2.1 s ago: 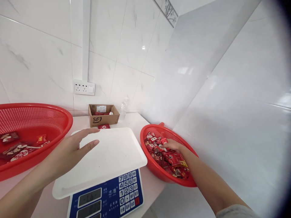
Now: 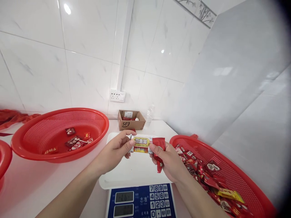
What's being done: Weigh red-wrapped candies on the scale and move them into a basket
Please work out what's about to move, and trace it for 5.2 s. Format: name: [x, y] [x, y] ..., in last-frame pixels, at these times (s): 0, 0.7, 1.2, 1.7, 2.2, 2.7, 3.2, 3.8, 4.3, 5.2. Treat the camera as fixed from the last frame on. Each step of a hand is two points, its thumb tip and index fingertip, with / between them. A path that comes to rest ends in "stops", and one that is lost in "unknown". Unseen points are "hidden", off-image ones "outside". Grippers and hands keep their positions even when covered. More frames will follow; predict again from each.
silver and yellow wrapped candy bar: [141, 144] [145, 151] [141, 146] [129, 148] hidden hidden hidden [130, 148] [133, 149] [133, 148]
red candy packet with round white emblem: [158, 144] [171, 152] [159, 145] [152, 149] [141, 153] [135, 149] [130, 148] [130, 165] [128, 163] [127, 162]
small red wrapped candy: hidden hidden hidden hidden hidden [144, 163] [141, 162] [138, 162] stops
small red wrapped candy: hidden hidden hidden hidden hidden hidden [153, 153] [154, 154] [151, 157] [145, 155]
left hand: [135, 139]/[137, 135] [129, 143]/[134, 132] [133, 142]/[136, 133] [123, 144]/[124, 138] [137, 146]/[135, 154] [143, 152]/[140, 159] [132, 148]/[135, 153] [130, 162]/[132, 157] [131, 158]/[133, 151] [129, 160]/[134, 150]
right hand: [149, 143]/[149, 146] [158, 150]/[159, 150] [150, 143]/[151, 147] [146, 148]/[147, 148] [137, 158]/[136, 151] [144, 156]/[147, 170] [144, 150]/[141, 147] [147, 152]/[142, 148] [145, 161]/[141, 146] [148, 158]/[139, 153]

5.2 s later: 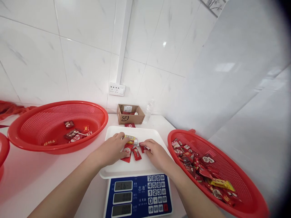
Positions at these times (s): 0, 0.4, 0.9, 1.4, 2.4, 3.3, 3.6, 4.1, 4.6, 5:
red candy packet with round white emblem: [126, 154] [127, 154] [130, 153] [130, 152] [132, 153] [131, 156] [132, 153] [132, 154] [129, 157] [131, 151]
small red wrapped candy: [136, 154] [136, 154] [137, 153] [137, 152] [140, 150] stops
left hand: [128, 152]/[133, 143] [128, 152]/[134, 145] [131, 150]/[133, 147] [131, 149]/[134, 145] [133, 150]/[137, 148] [131, 151]/[136, 155] [140, 155]/[140, 147] [140, 159]/[139, 149] [133, 151]/[136, 151] [131, 146]/[135, 144]
right hand: [147, 150]/[138, 145] [144, 150]/[137, 148] [141, 151]/[135, 148] [141, 149]/[136, 144] [141, 146]/[141, 148] [141, 145]/[143, 149] [144, 146]/[141, 147] [153, 149]/[143, 145] [147, 146]/[141, 144] [145, 146]/[141, 144]

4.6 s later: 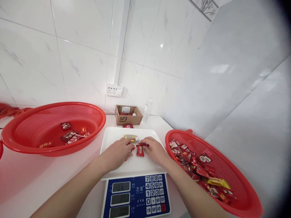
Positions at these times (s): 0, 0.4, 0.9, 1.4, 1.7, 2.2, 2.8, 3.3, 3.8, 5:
red candy packet with round white emblem: [127, 158] [128, 152] [128, 152] [128, 153] [128, 153] [128, 153] [128, 153] [128, 153] [128, 153] hidden
dark red packet with gold characters and flowers: hidden hidden hidden hidden hidden hidden hidden [167, 143] [142, 142] [145, 153]
left hand: [131, 152]/[134, 151] [129, 147]/[133, 144] [129, 147]/[135, 146] [129, 146]/[135, 145] [129, 146]/[135, 144] [127, 138]/[132, 137] [128, 133]/[130, 130] [136, 143]/[138, 141] [138, 138]/[136, 148] [145, 147]/[143, 150]
right hand: [145, 146]/[139, 144] [142, 146]/[139, 145] [139, 147]/[136, 146] [140, 146]/[135, 145] [141, 145]/[137, 147] [167, 145]/[163, 144] [179, 157]/[177, 155] [170, 134]/[166, 134] [140, 143]/[137, 135] [144, 149]/[145, 153]

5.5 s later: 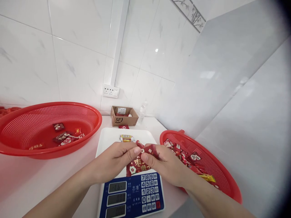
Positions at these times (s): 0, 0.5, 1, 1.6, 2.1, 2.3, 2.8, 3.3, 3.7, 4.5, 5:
dark red packet with gold characters and flowers: [141, 159] [144, 155] [142, 152] [145, 155] [143, 153] [144, 153] [141, 153] [139, 162] [141, 162] [145, 153] [143, 154]
left hand: [144, 152]/[139, 165] [148, 163]/[143, 166] [145, 154]/[141, 158] [147, 159]/[144, 167] [144, 151]/[141, 164] [143, 155]/[143, 164] [139, 144]/[138, 151] [143, 151]/[138, 164] [142, 151]/[139, 162] [147, 158]/[147, 161] [145, 160]/[142, 160]
right hand: [138, 156]/[143, 162] [143, 151]/[148, 163] [144, 157]/[134, 158] [143, 159]/[134, 160] [143, 156]/[133, 152] [140, 156]/[138, 159] [136, 153]/[132, 156] [137, 161]/[148, 167] [136, 163]/[145, 167] [143, 151]/[143, 153] [138, 155]/[141, 157]

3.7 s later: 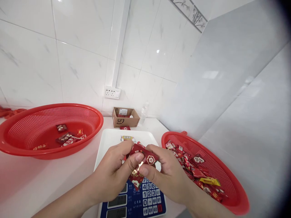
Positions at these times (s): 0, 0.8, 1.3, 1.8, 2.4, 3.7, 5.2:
dark red packet with gold characters and flowers: [141, 164] [146, 155] [144, 155] [145, 147] [146, 150] [142, 152] [139, 142]
left hand: [143, 152]/[140, 163] [148, 160]/[148, 163] [146, 162]/[143, 161] [143, 151]/[143, 154] [142, 144]/[140, 156] [141, 143]/[140, 152] [142, 150]/[148, 150]
right hand: [137, 165]/[146, 169] [144, 153]/[144, 155] [139, 157]/[142, 158] [139, 152]/[139, 151] [138, 153]/[139, 162] [136, 153]/[131, 148] [141, 152]/[137, 157]

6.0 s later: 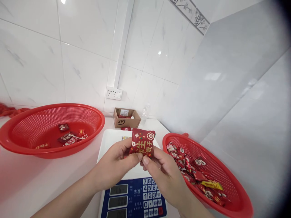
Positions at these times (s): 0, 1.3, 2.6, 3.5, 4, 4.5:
dark red packet with gold characters and flowers: [142, 144] [147, 143] [145, 142] [138, 137] [139, 138] [137, 142]
left hand: [144, 153]/[153, 151] [146, 153]/[144, 156] [143, 147]/[142, 151] [136, 140]/[134, 144] [134, 137]/[133, 138] [134, 140]/[134, 140]
right hand: [142, 156]/[138, 160] [145, 150]/[143, 152] [139, 151]/[135, 146] [173, 122]/[179, 103] [184, 102]/[192, 76] [170, 105]/[171, 84]

